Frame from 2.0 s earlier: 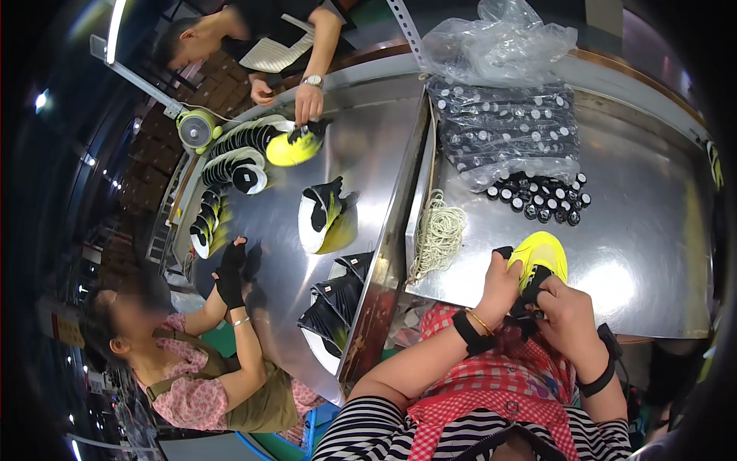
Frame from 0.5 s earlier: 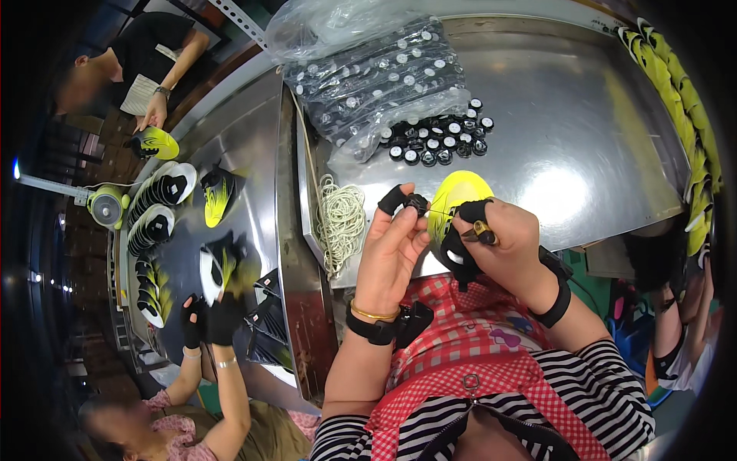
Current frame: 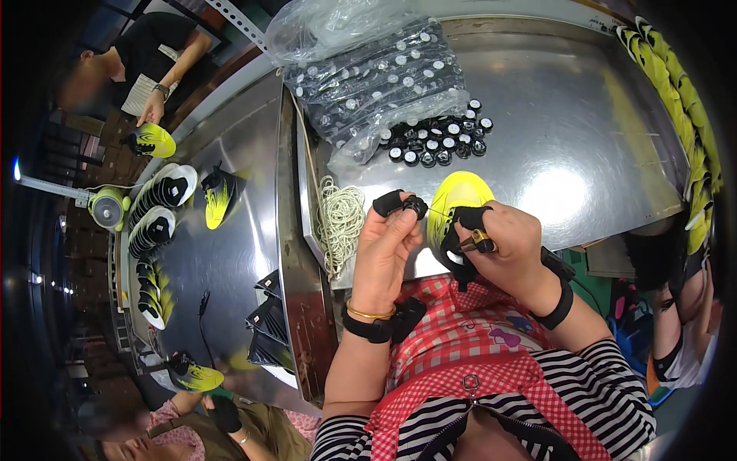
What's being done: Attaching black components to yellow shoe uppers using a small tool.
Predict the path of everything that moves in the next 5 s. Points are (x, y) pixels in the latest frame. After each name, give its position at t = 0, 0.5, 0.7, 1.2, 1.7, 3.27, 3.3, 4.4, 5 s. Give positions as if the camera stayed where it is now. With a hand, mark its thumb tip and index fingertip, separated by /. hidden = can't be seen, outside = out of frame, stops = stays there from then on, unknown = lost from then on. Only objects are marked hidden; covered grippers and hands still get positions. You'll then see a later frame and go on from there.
black lacing dial with wire: (415, 207) (437, 208) (448, 214) (456, 230) (458, 224) hidden hidden hidden hidden
small yellow-handled pliers: (479, 241) (474, 240) (480, 235) (489, 232) (505, 239) (482, 234) (480, 234) (511, 206) (479, 215)
left hand: (408, 213)/(406, 195) (437, 217)/(433, 188) (446, 224)/(436, 193) (463, 238)/(449, 188) (455, 232)/(442, 200) (449, 242)/(434, 203) (452, 245)/(438, 205) (457, 211)/(455, 208) (448, 211)/(444, 205)
right hand: (460, 233)/(481, 233) (463, 242)/(472, 229) (465, 234)/(476, 224) (470, 234)/(474, 220) (485, 237)/(492, 230) (465, 246)/(472, 221) (465, 244)/(472, 219) (478, 216)/(480, 205) (482, 225)/(489, 206)

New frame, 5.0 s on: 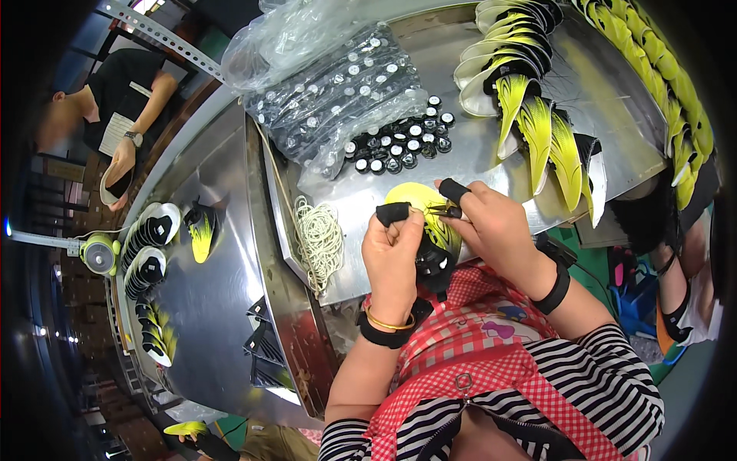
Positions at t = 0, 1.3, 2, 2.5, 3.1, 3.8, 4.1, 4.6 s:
yellow and black shoe upper: (426, 226) (393, 232) (419, 240) (417, 237) (420, 234) (418, 240) (415, 249) (408, 238)
small yellow-handled pliers: (450, 212) (442, 231) (466, 217) (463, 197) (439, 219) (443, 217) (447, 196) (448, 193)
left hand: (417, 214)/(412, 209) (414, 221)/(414, 214) (417, 208)/(415, 211) (413, 215)/(415, 215) (411, 214)/(406, 215) (425, 225)/(422, 223) (416, 231)/(427, 233) (400, 209)/(426, 209)
right hand: (456, 222)/(459, 202) (422, 232)/(424, 214) (453, 205)/(446, 190) (432, 213)/(434, 205) (458, 222)/(452, 208) (454, 216)/(449, 205) (457, 196)/(452, 186) (443, 192)/(435, 175)

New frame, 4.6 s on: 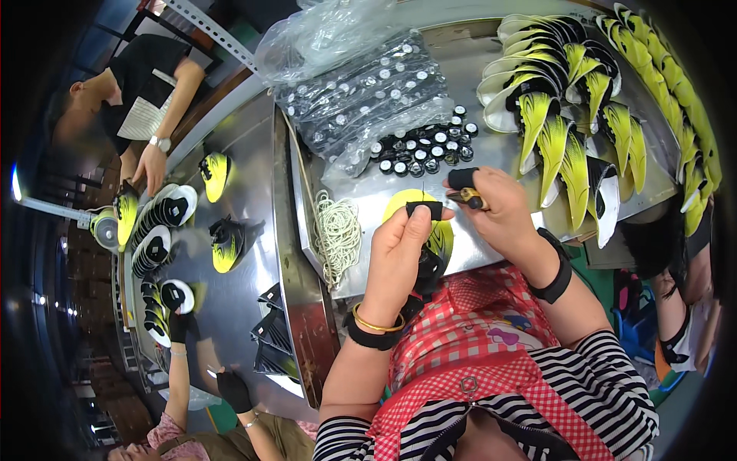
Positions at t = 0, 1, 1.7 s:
small yellow-handled pliers: (469, 198) (458, 223) (454, 236)
left hand: (423, 208)/(447, 211) (432, 231)/(446, 241) (437, 245)/(448, 251)
right hand: (464, 197)/(457, 180) (454, 228)/(441, 216) (464, 229)/(450, 227)

